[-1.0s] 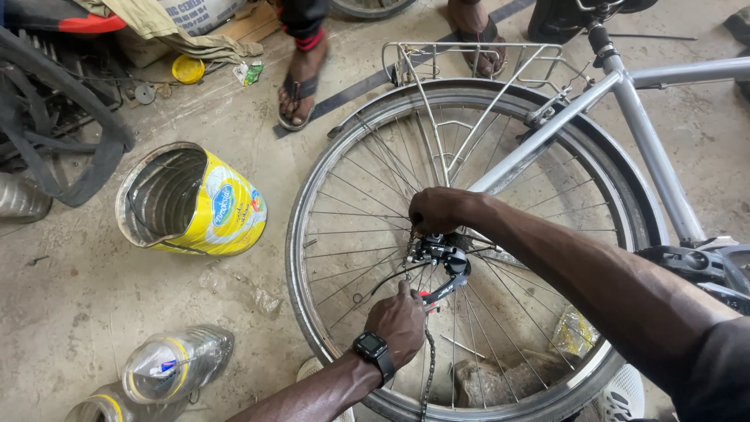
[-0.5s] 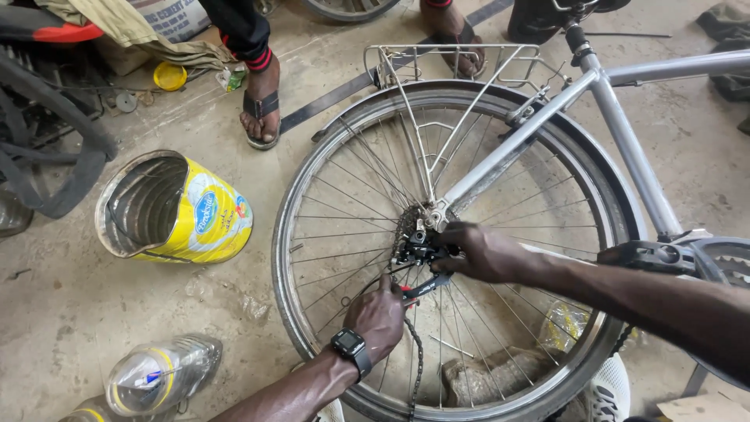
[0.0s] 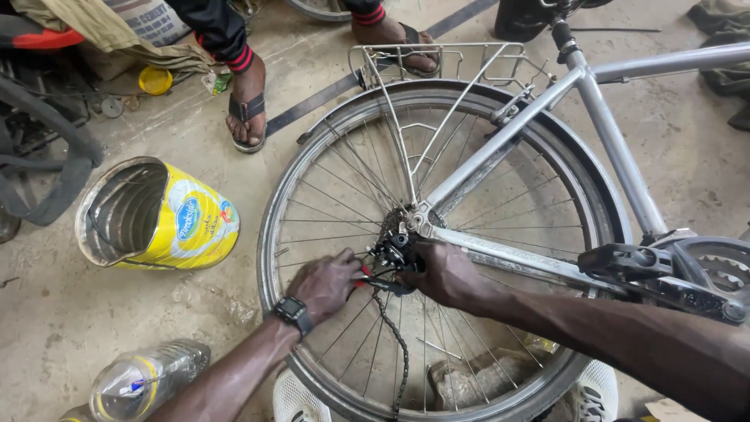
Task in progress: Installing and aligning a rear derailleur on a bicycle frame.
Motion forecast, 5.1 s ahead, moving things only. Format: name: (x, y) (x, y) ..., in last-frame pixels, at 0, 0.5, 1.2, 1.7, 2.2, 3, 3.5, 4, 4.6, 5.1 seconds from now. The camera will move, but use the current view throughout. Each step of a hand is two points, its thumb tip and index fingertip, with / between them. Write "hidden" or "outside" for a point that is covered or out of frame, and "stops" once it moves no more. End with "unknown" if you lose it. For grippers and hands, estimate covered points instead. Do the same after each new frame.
left hand: (347, 281)/(354, 276) (358, 251)/(361, 245) (386, 229)/(383, 235) (389, 233)/(380, 238) (357, 230)/(360, 220) (395, 260)/(370, 238) (403, 258)/(371, 244) (407, 260)/(373, 246) (409, 257)/(374, 246) (407, 253)/(374, 249)
right hand: (400, 284)/(408, 273) (395, 281)/(407, 266) (403, 274)/(413, 265) (398, 285)/(402, 280) (396, 288)/(404, 284) (411, 269)/(409, 268) (423, 245)/(421, 232) (410, 247)/(400, 233) (412, 225)/(413, 220) (402, 244)/(407, 242)

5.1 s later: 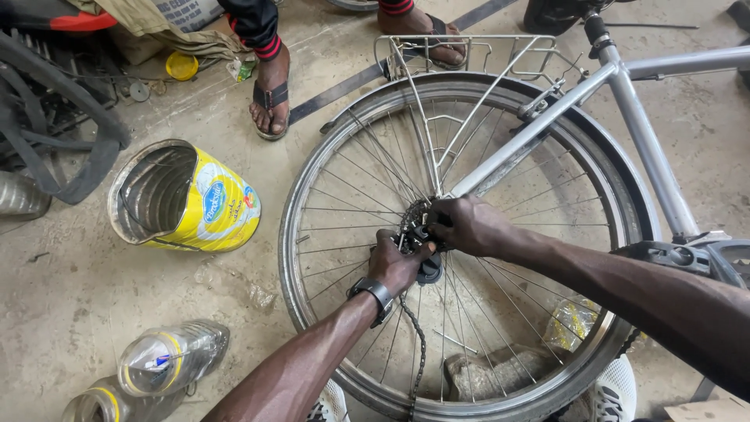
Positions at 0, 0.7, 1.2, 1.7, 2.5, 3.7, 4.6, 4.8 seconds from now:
left hand: (435, 245)/(400, 240) (434, 245)/(399, 240) (434, 246)/(398, 240) (434, 247)/(398, 243) (434, 242)/(399, 240) (441, 241)/(413, 238) (433, 245)/(403, 226) (439, 246)/(407, 225)
right hand: (431, 235)/(435, 234) (435, 235)/(419, 234) (445, 231)/(420, 229) (422, 231)/(416, 232) (417, 195)/(417, 203) (409, 220)/(403, 229) (415, 232)/(394, 225) (411, 220)/(405, 226)

